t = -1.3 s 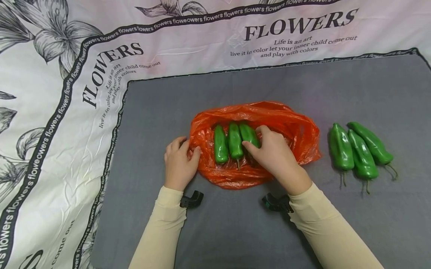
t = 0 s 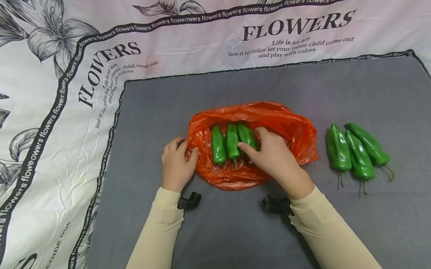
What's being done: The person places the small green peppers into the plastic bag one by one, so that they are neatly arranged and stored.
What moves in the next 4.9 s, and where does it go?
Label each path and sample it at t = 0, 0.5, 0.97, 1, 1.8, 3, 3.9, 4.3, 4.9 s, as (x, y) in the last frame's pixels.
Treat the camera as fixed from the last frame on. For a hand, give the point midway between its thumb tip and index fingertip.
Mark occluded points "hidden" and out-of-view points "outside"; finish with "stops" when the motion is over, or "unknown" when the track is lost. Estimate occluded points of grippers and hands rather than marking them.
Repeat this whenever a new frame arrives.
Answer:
plump green pepper: (339, 149) (339, 149) (339, 149) (339, 149) (339, 149) (339, 149) (339, 145) (336, 146) (328, 146)
right hand: (250, 140) (250, 139) (261, 131) (261, 130) (294, 130) (325, 138) (341, 147) (335, 151) (329, 152)

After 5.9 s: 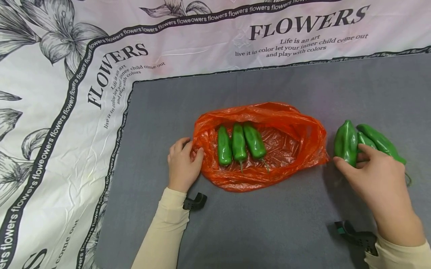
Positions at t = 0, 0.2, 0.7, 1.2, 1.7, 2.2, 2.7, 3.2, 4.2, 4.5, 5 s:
plump green pepper: (346, 144) (347, 142) (350, 138) (348, 132) (333, 127) (318, 124) (295, 131) (282, 144) (274, 142) (273, 139) (270, 138)
right hand: (345, 154) (345, 153) (351, 147) (345, 143) (334, 137) (318, 134) (295, 140) (284, 151) (276, 155) (274, 151) (272, 146)

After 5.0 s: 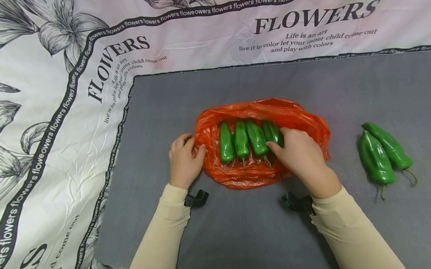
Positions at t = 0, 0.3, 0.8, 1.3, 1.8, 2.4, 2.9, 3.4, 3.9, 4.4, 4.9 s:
right hand: (275, 144) (276, 145) (275, 140) (279, 139) (286, 139) (302, 138) (315, 140) (327, 142) (338, 142) (354, 142) (367, 143)

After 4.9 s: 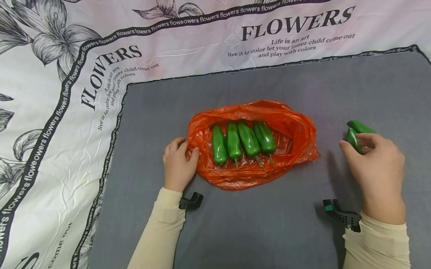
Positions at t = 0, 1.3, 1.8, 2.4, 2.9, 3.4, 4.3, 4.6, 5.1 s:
pointed green pepper: (354, 142) (351, 149) (345, 151) (340, 150) (335, 146) (325, 142) (305, 137) (289, 137) (277, 136)
right hand: (352, 139) (351, 147) (349, 149) (340, 145) (336, 140) (327, 135) (306, 127) (291, 126) (278, 124)

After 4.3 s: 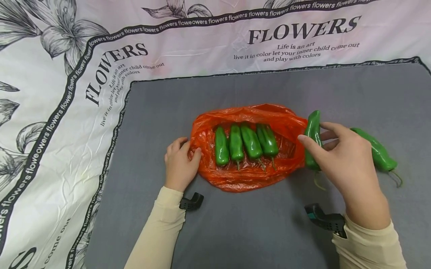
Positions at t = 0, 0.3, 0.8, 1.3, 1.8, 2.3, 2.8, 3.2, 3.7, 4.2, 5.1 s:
pointed green pepper: (312, 140) (297, 140) (286, 138) (270, 138) (248, 142) (236, 143) (227, 142) (223, 142) (223, 143) (226, 143) (227, 143)
right hand: (310, 132) (295, 130) (282, 128) (265, 128) (243, 133) (233, 133) (225, 131) (223, 130) (224, 133) (226, 131) (238, 129)

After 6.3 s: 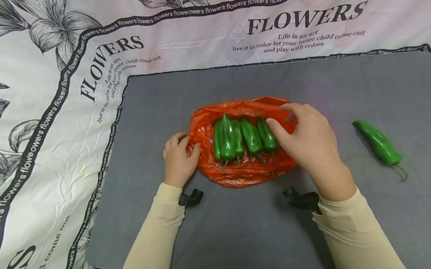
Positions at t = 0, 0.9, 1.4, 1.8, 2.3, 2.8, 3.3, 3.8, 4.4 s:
long curved green pepper: (378, 143) (378, 143) (378, 143) (378, 143) (378, 143) (371, 136) (364, 137) (358, 133) (347, 127)
right hand: (276, 116) (320, 106) (341, 112) (356, 120) (374, 131) (379, 138) (376, 131) (368, 124) (357, 117)

